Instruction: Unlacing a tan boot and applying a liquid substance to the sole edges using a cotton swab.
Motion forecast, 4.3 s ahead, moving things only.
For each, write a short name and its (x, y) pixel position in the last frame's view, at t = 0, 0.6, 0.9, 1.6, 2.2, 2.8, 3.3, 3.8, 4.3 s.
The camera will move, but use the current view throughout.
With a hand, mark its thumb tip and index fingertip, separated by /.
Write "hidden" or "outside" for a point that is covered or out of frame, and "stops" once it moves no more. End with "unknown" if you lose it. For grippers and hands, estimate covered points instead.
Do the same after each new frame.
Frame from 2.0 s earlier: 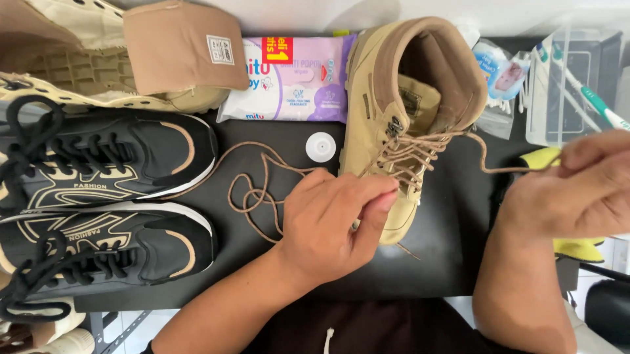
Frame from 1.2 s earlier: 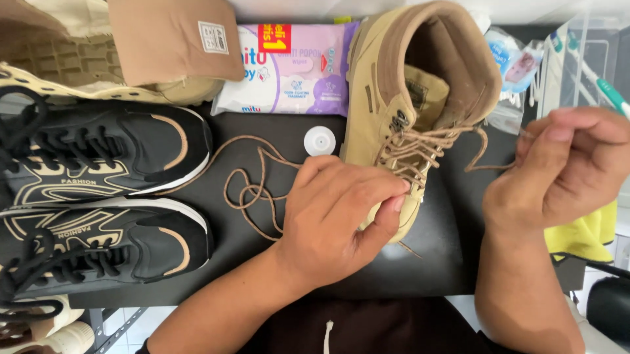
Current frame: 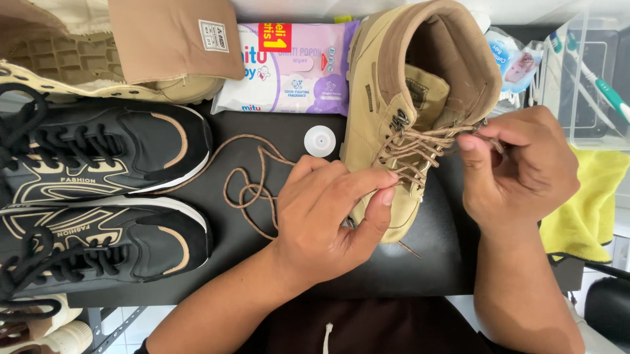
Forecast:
left hand: (382, 186)/(387, 180) (393, 157)/(367, 138) (373, 150)/(365, 155) (363, 147)/(354, 148) (365, 148)/(354, 151) (375, 171)/(364, 142) (360, 163)/(374, 160) (358, 167)/(390, 161) (364, 164)/(391, 162)
right hand: (464, 130)/(483, 134) (490, 128)/(499, 128) (490, 128)/(501, 131) (495, 128)/(502, 132) (495, 127)/(502, 131) (490, 128)/(501, 129) (545, 121)/(527, 117) (490, 123)/(497, 111) (501, 128)/(512, 111)

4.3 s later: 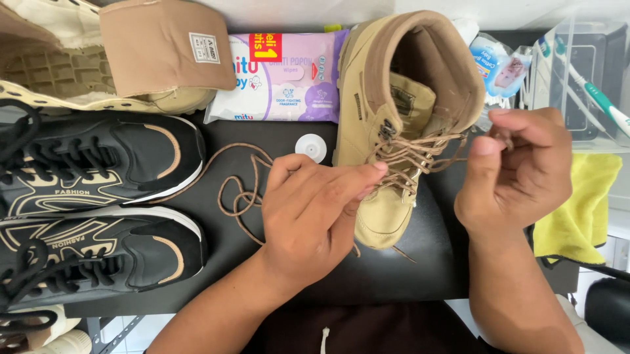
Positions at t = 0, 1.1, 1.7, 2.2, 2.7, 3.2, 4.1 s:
brown shoelace: (413, 153) (414, 152) (411, 150) (409, 149) (412, 153) (413, 154) (401, 148)
left hand: (351, 174)/(377, 171) (394, 145)/(384, 125) (392, 135)/(380, 138) (400, 154)/(380, 132) (351, 196)/(368, 161) (372, 188)/(373, 177) (372, 145)/(378, 126)
right hand: (487, 135)/(498, 119) (442, 150)/(449, 151) (417, 160)/(420, 155) (434, 153)/(435, 150) (488, 152)/(499, 145) (487, 151)/(489, 152) (425, 141)/(431, 151)

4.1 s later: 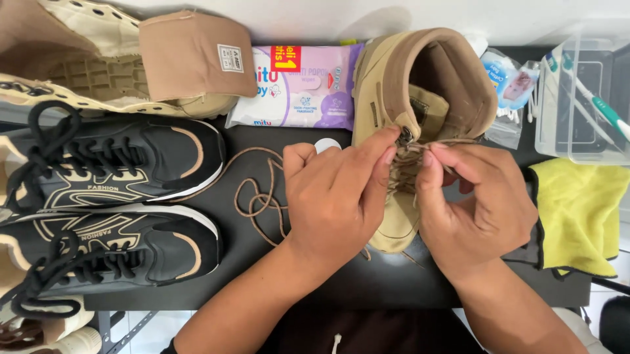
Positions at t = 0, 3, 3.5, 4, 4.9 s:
brown shoelace: (413, 153) (422, 160) (425, 162) (426, 151) (502, 149)
left hand: (387, 149)/(393, 132) (182, 270)/(183, 234) (218, 283)/(228, 263) (482, 229)/(481, 177) (472, 141)/(467, 152)
right hand: (436, 148)/(442, 157) (456, 268)/(504, 295) outside/(598, 167) (485, 170)/(493, 169) (488, 140)/(482, 138)

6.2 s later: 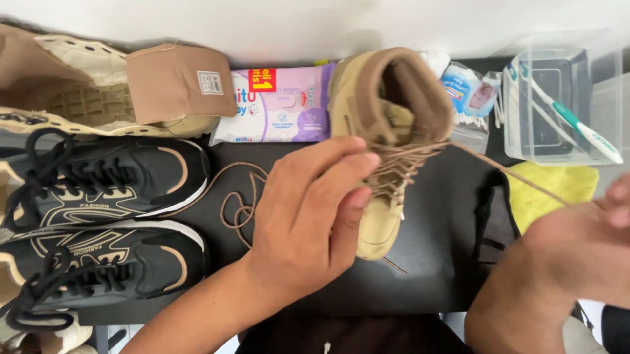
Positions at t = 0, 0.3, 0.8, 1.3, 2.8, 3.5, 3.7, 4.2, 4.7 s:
brown shoelace: (406, 160) (389, 164) (384, 160) stops
left hand: (361, 190)/(373, 158) (359, 165)/(342, 126) (328, 158)/(330, 154) (313, 162)/(314, 139) (320, 159)/(313, 147) (320, 158)/(314, 146) (321, 157)/(313, 147) (322, 158)/(314, 148) (324, 162)/(320, 154)
right hand: outside/(614, 215) (481, 162)/(480, 153) (472, 148)/(477, 150) (498, 150)/(504, 151) (512, 149)/(506, 150) (509, 149)/(500, 151) (512, 152)/(502, 152) (511, 154)/(501, 153) (497, 151)/(489, 148)

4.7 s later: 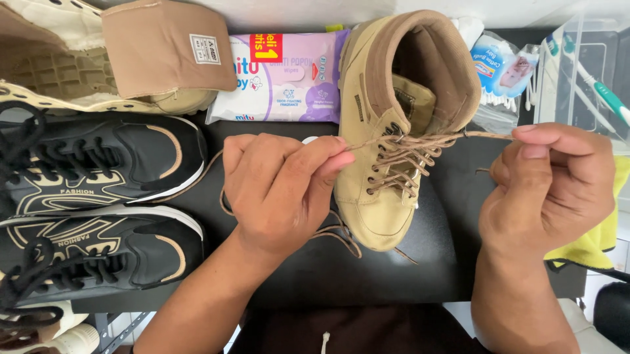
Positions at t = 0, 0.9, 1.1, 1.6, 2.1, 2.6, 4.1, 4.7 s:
left hand: (343, 154)/(337, 143) (352, 150)/(345, 139) (351, 150)/(344, 139) (352, 155)/(348, 145) (368, 165)/(360, 150) (362, 156)/(354, 157) (359, 160)/(346, 172) (357, 160)/(344, 172)
right hand: (540, 142)/(527, 138) (528, 136)/(520, 135) (522, 136)/(515, 136) (519, 137)/(514, 135) (432, 145)/(446, 138) (446, 146)/(461, 138) (555, 145)/(561, 144) (553, 145)/(560, 144)

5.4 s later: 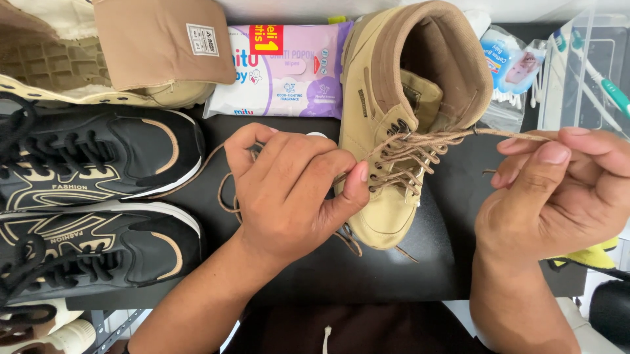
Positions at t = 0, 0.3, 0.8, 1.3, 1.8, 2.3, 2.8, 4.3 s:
tan boot: (406, 119) (406, 119) (406, 119) (406, 119) (412, 126) (412, 132) (409, 133) (407, 139)
brown shoelace: (415, 146) (416, 145) (419, 148) (429, 151) (427, 150) (426, 154) (426, 149) (427, 164)
left hand: (358, 157)/(347, 171) (360, 157)/(345, 171) (376, 155)/(361, 156) (413, 168)/(415, 135) (400, 136)/(412, 140) (400, 149)/(412, 144) (416, 154)/(411, 148) (408, 154)/(401, 160)
right hand: (564, 146)/(564, 143) (561, 143)/(565, 144) (497, 144)/(500, 140) (451, 157)/(448, 128) (443, 151)/(447, 146) (448, 129)/(442, 122) (445, 124)/(447, 129) (524, 116)/(534, 77)

